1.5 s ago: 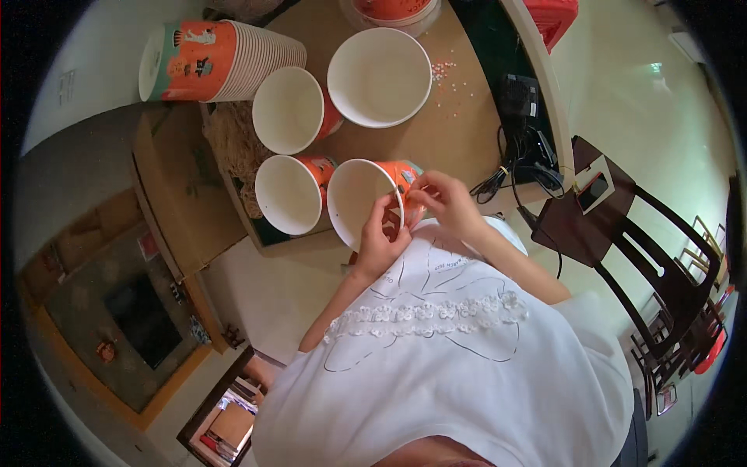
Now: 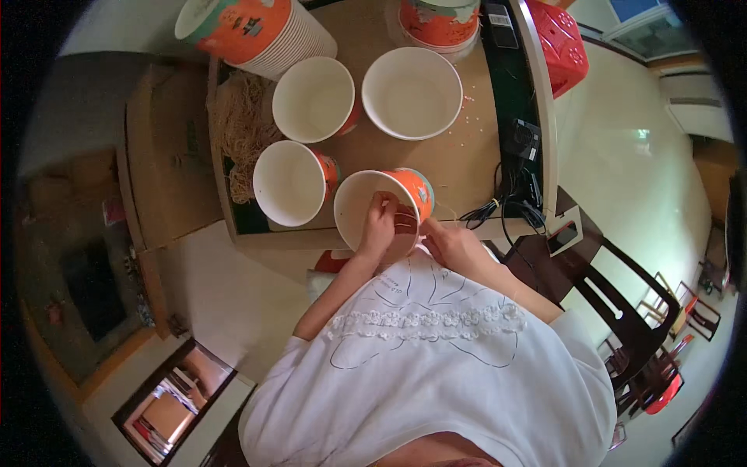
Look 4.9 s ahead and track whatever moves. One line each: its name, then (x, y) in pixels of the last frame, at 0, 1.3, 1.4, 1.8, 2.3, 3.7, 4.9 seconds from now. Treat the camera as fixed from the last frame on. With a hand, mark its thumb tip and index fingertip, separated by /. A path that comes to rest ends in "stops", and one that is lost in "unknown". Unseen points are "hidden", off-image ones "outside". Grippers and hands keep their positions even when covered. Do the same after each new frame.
orange paper bucket with white interior: (382, 211) (399, 198) (400, 199) (396, 197) (398, 193) (402, 185) (393, 193)
left hand: (389, 196)/(393, 196) (428, 214)/(428, 213) (426, 213)/(428, 210) (431, 199)/(425, 189) (430, 221)/(425, 214) (432, 199)/(436, 206) (417, 204)/(422, 203)
right hand: (429, 240)/(429, 225) (432, 187)/(437, 189) (436, 193)/(438, 190) (434, 196)/(432, 190) (438, 195)/(441, 194) (441, 191)/(446, 188) (435, 204)/(432, 196)

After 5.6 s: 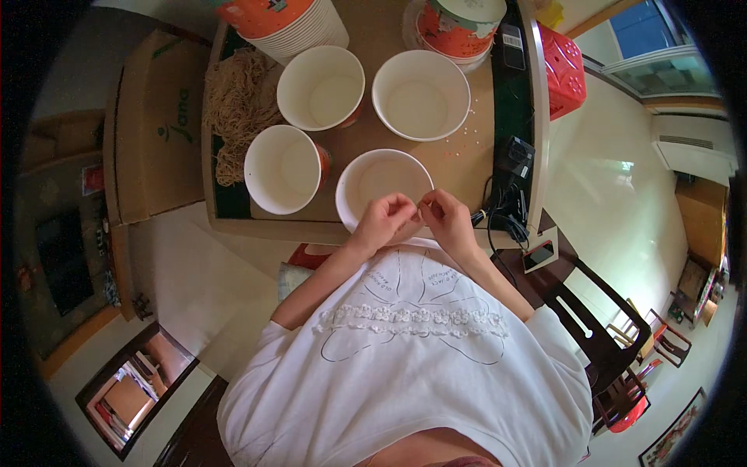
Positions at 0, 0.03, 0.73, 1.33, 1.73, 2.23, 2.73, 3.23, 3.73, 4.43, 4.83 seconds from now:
piece of tan twine: (419, 209) (418, 207) (411, 207) (409, 206) (410, 205) (409, 205) (409, 202) (409, 201) (408, 203) (415, 226) (425, 244)
left hand: (412, 207)/(415, 212) (409, 202)/(413, 208) (406, 203)/(407, 204) (403, 205)/(404, 206) (403, 204)/(403, 206) (402, 201)/(401, 204) (400, 198)/(401, 200) (398, 194)/(396, 196) (401, 200)/(399, 198) (401, 229)/(396, 231) (413, 254)/(411, 252)
right hand: (423, 211)/(425, 207) (423, 210)/(425, 207) (419, 213)/(423, 206) (418, 211)/(420, 204) (419, 210)/(421, 205) (417, 212)/(420, 208) (418, 212)/(420, 210) (419, 212)/(422, 210) (418, 211)/(421, 208) (429, 230)/(429, 224) (443, 225)/(437, 216)

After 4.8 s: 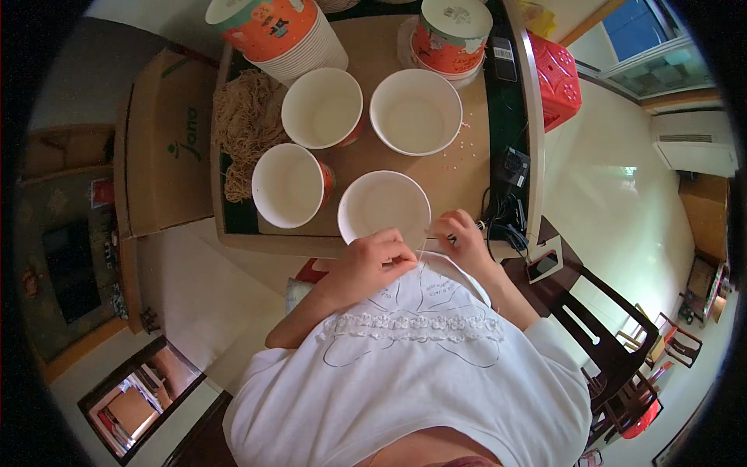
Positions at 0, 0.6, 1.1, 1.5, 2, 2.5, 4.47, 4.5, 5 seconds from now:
orange paper bucket with white interior: (384, 214) (417, 207) (401, 215) (402, 219) (388, 218) (385, 218) (396, 207) (397, 206) (392, 202)
piece of tan twine: (421, 252) (352, 226) (410, 243) (444, 237) (434, 225) (424, 214) (372, 224) stops
left hand: (410, 262)/(408, 260) (336, 224)/(334, 222) (397, 242)/(399, 238) (384, 249)/(383, 245) (399, 236)/(401, 225) (417, 212)/(413, 214) (414, 196)/(413, 198) (416, 196)/(413, 198) (428, 201)/(429, 199)
right hand: (442, 236)/(435, 227) (425, 261)/(424, 256) (405, 228)/(393, 239) (468, 186)/(461, 200) (449, 193)/(421, 196) (428, 222)/(430, 214) (432, 199)/(431, 198) (432, 202)/(433, 199) (425, 192)/(425, 190)

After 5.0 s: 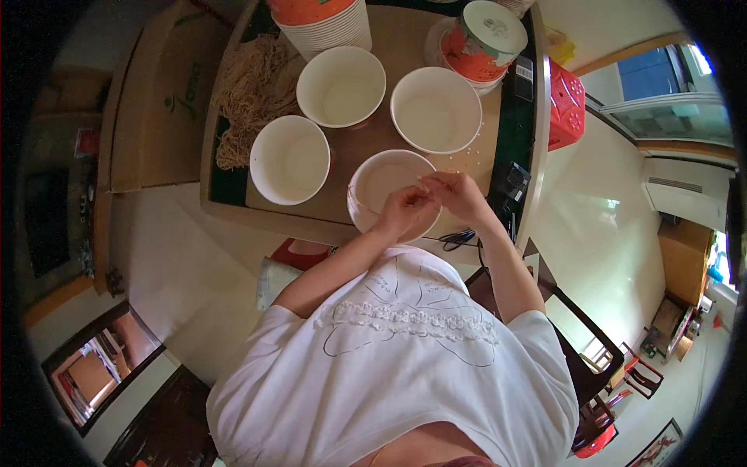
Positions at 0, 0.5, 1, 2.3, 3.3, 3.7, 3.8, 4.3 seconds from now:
piece of tan twine: (369, 210) (404, 190) (373, 197) (366, 183) (352, 196) (349, 198) stops
left hand: (429, 200)/(429, 198) (388, 173)/(391, 181) (423, 224)/(420, 222) (417, 219)/(423, 211) (414, 198)/(418, 202) (409, 197)/(412, 199) stops
right hand: (430, 190)/(430, 188) (425, 200)/(428, 199) (428, 191)/(427, 191) (426, 198)/(423, 197) (428, 204)/(428, 198) (422, 207)/(420, 195) stops

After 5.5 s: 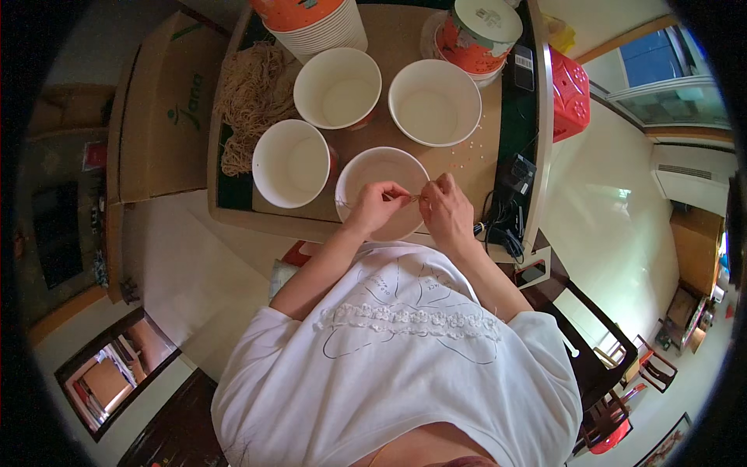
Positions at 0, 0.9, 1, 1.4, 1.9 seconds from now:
piece of tan twine: (414, 196) (345, 209) (346, 207) (401, 203) (405, 200)

